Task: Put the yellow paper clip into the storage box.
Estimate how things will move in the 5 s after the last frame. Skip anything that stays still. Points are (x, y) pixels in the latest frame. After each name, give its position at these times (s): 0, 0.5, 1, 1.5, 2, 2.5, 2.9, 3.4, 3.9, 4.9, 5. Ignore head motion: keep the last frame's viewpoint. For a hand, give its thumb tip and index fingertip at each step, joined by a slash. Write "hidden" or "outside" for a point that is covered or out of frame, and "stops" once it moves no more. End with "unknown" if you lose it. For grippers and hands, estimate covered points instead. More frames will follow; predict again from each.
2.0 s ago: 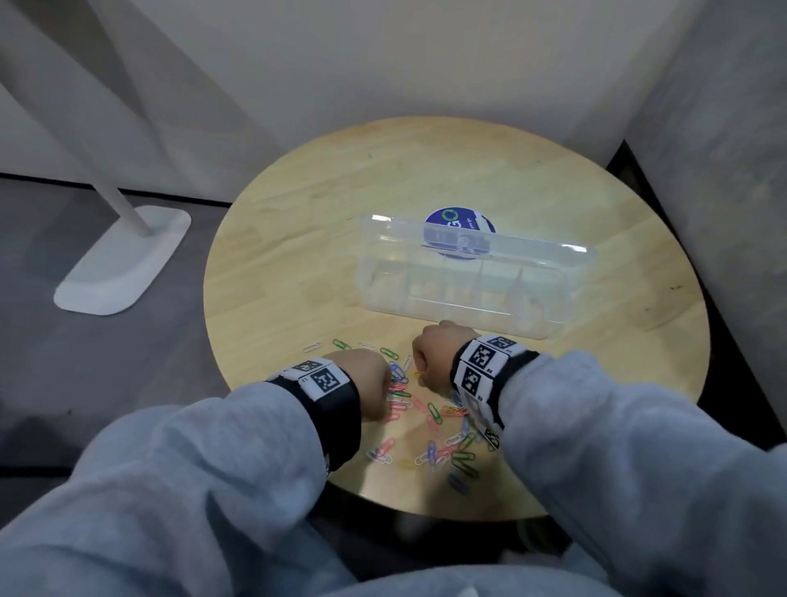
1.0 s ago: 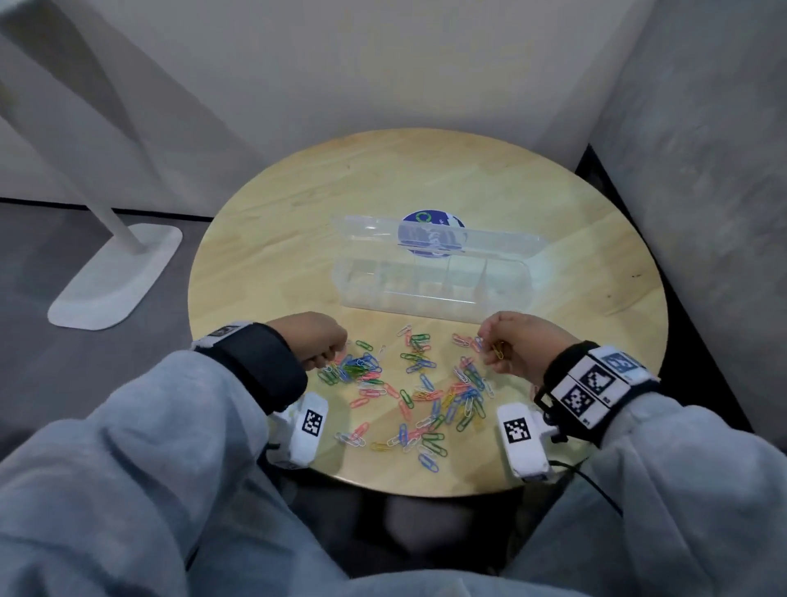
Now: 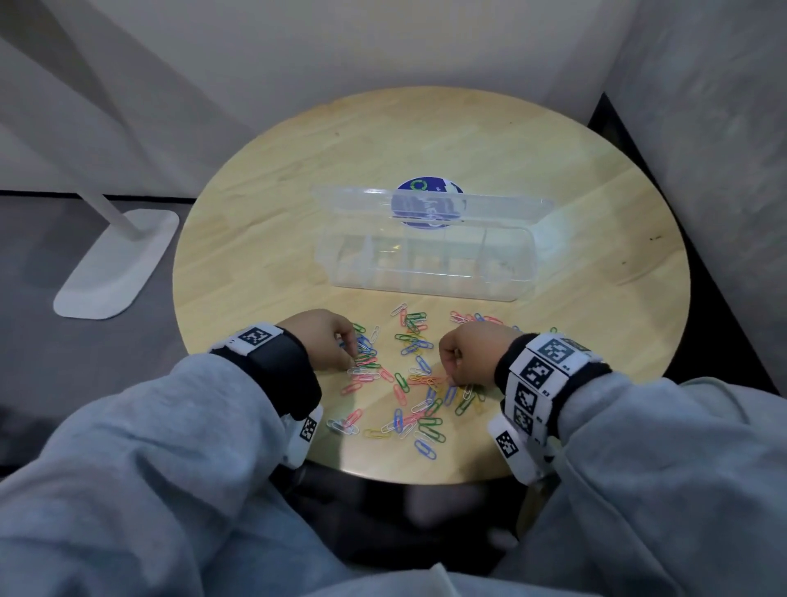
left hand: (349, 361)/(354, 355) (344, 358)/(347, 348) (352, 356)/(348, 343) (348, 349)/(348, 353) (338, 302)/(339, 294) (347, 356)/(346, 346) (345, 363)/(351, 362) (345, 338)/(339, 325) (389, 328)/(392, 331) (414, 347)/(415, 344) (413, 345)/(413, 343)
right hand: (454, 371)/(453, 374) (469, 337)/(471, 329) (467, 355)/(454, 364) (432, 389)/(439, 378) (450, 377)/(445, 379) (449, 327)/(460, 322) (457, 321)/(442, 321) (465, 330)/(462, 329) (471, 350)/(465, 350) (469, 347)/(472, 342) (477, 333)/(480, 328)

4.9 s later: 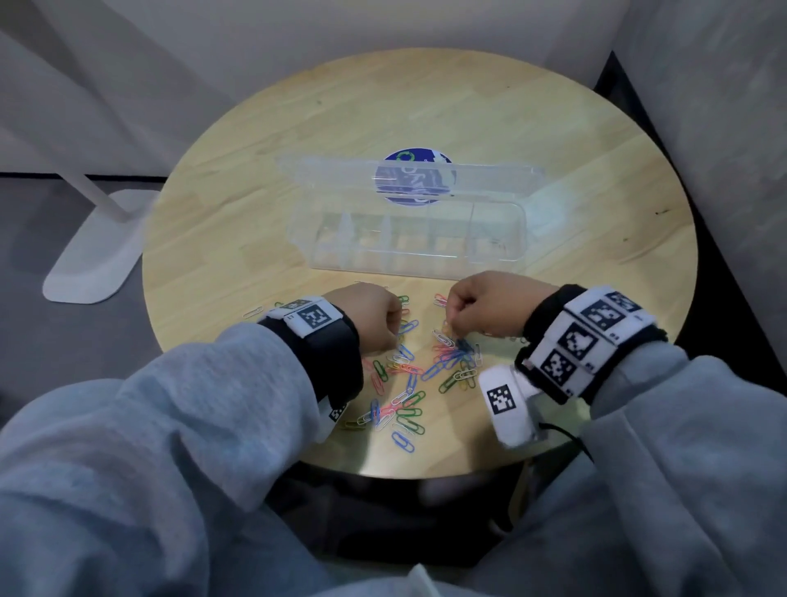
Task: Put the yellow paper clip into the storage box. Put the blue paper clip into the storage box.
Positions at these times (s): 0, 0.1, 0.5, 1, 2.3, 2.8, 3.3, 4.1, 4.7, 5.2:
bunch of yellow paper clips: hidden hidden (495, 273) (519, 235) (484, 245) stops
bunch of blue paper clips: hidden hidden hidden hidden hidden hidden hidden (518, 304) (516, 277) hidden
left hand: (395, 333)/(396, 330) (393, 332)/(393, 329) (394, 337)/(394, 334) (386, 338)/(380, 335) (455, 288)/(464, 285) (469, 298)/(471, 295) (446, 309)/(457, 294) (441, 306)/(450, 299) (447, 323)/(451, 320) (411, 305)/(439, 312)
right hand: (452, 333)/(453, 329) (460, 319)/(462, 313) (483, 267)/(465, 263) (523, 210)/(507, 212) (525, 320)/(527, 323) (501, 313)/(515, 321) (492, 321)/(506, 316) (514, 295)/(507, 291) (507, 260)/(498, 266) (493, 328)/(497, 321)

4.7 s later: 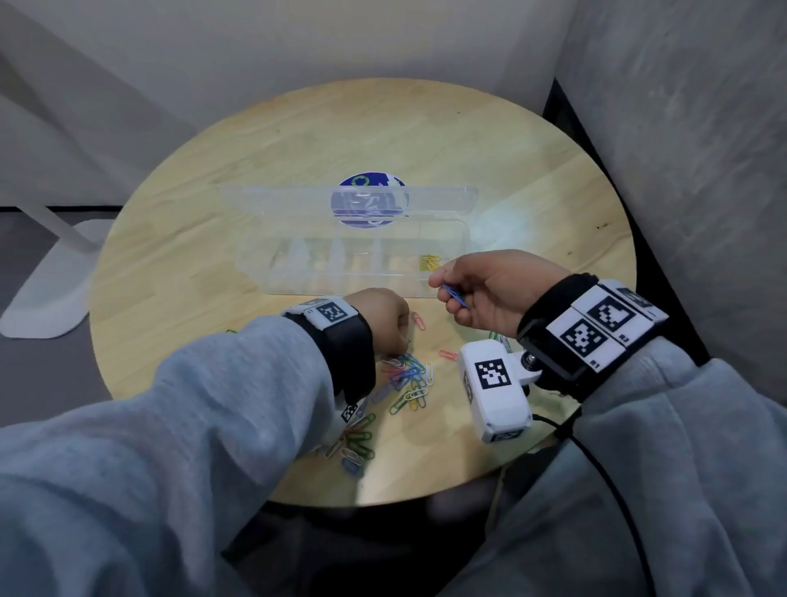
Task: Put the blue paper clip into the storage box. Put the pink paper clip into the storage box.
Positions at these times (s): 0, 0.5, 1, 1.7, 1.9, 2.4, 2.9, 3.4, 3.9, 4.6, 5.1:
bunch of blue paper clips: (454, 295) hidden hidden hidden hidden hidden hidden (440, 289) (416, 244) (400, 262) (400, 262)
bunch of blue paper clips: hidden hidden hidden (349, 344) (350, 350) (349, 340) (348, 331) (347, 321) (327, 293) (385, 265) (385, 265)
left hand: (397, 343)/(400, 339) (358, 327)/(383, 333) (391, 389)/(386, 382) (358, 329)/(353, 320) (361, 341)/(381, 345) (389, 389)/(385, 383) (383, 387)/(377, 383) (374, 310)/(365, 305) (350, 280)/(349, 264) (405, 237)/(410, 218) (371, 324)/(373, 318)
right hand: (445, 279)/(434, 285) (438, 346)/(442, 338) (415, 373)/(422, 365) (432, 342)/(437, 336) (443, 343)/(445, 342) (414, 371)/(422, 362) (422, 358)/(426, 359) (426, 272)/(417, 278) (419, 226)/(407, 227) (455, 284)/(444, 291) (451, 353)/(450, 339)

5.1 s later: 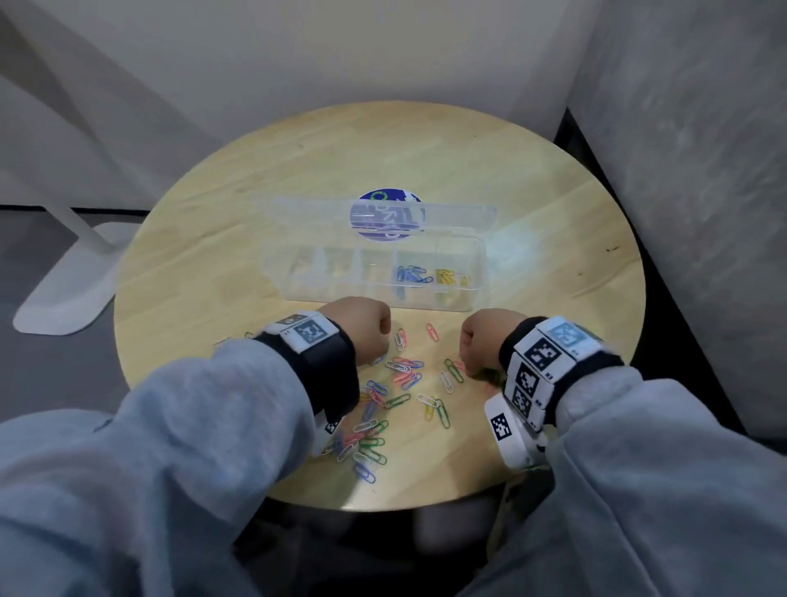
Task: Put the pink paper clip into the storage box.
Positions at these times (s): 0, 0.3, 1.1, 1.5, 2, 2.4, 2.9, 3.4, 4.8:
bunch of pink paper clips: hidden hidden hidden (385, 308) hidden hidden hidden (341, 336) (338, 313)
left hand: (387, 332)/(388, 327) (411, 333)/(399, 323) (397, 335)/(389, 340) (388, 296)/(385, 301) (382, 379)/(394, 368) (371, 403)/(377, 391) (367, 349)/(363, 342) (354, 325)/(368, 325) (349, 311)/(346, 299)
right hand: (463, 365)/(462, 351) (462, 367)/(466, 368) (438, 326)/(435, 331) (431, 335)/(432, 335) (435, 340)/(429, 338) (415, 353)/(410, 346) (400, 375)/(404, 365) (420, 340)/(428, 338) (428, 367)/(432, 367)

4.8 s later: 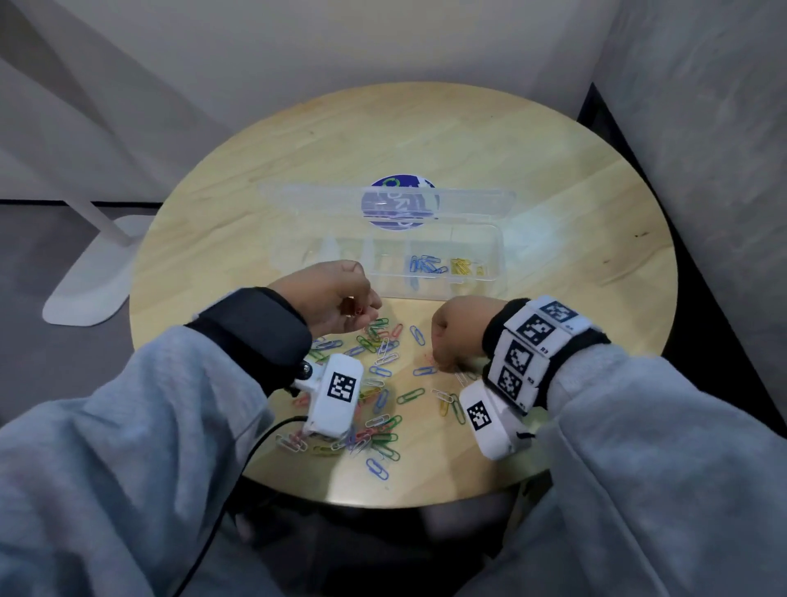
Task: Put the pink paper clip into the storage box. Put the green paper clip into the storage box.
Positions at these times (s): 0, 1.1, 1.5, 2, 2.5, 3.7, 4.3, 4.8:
bunch of pink paper clips: hidden (432, 273) (393, 263) stops
bunch of pink paper clips: (349, 305) (363, 260) (368, 244) (375, 253) (381, 261) stops
left hand: (360, 303)/(356, 291) (390, 329)/(387, 329) (372, 241)/(360, 243) (396, 246)/(402, 234) (427, 364)/(427, 359) (454, 338)/(454, 336) (461, 412)/(468, 407) (452, 347)/(447, 337)
right hand: (443, 360)/(447, 360) (445, 272)/(422, 263) (418, 247)/(399, 222) (476, 315)/(472, 312) (513, 310)/(524, 308) (537, 370)/(522, 336) (510, 345)/(523, 340) (504, 312)/(512, 307)

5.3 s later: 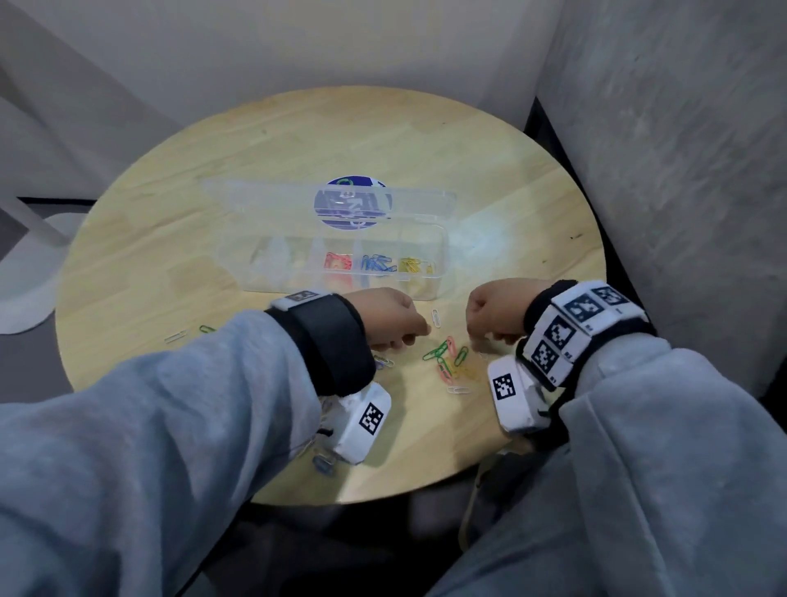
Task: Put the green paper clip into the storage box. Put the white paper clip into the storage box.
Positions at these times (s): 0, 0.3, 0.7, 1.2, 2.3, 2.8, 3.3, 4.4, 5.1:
bunch of green paper clips: hidden hidden hidden (476, 324) (441, 329) (402, 303) (304, 261) stops
bunch of green paper clips: hidden hidden hidden hidden (278, 315) (252, 288) (252, 245) (286, 264) (286, 264)
left hand: (430, 329)/(417, 330) (444, 348)/(435, 336) (433, 348)/(427, 347) (361, 302)/(355, 305) (285, 293)/(301, 295) (230, 233)/(269, 261) (237, 180)/(268, 212) (380, 366)/(387, 350) (372, 360)/(368, 359)
right hand: (475, 331)/(474, 332) (466, 357)/(459, 345) (462, 358)/(474, 350) (463, 318)/(451, 325) (409, 334)/(418, 325) (400, 310)/(370, 296) (295, 242)/(299, 225) (481, 355)/(489, 329) (471, 350)/(468, 350)

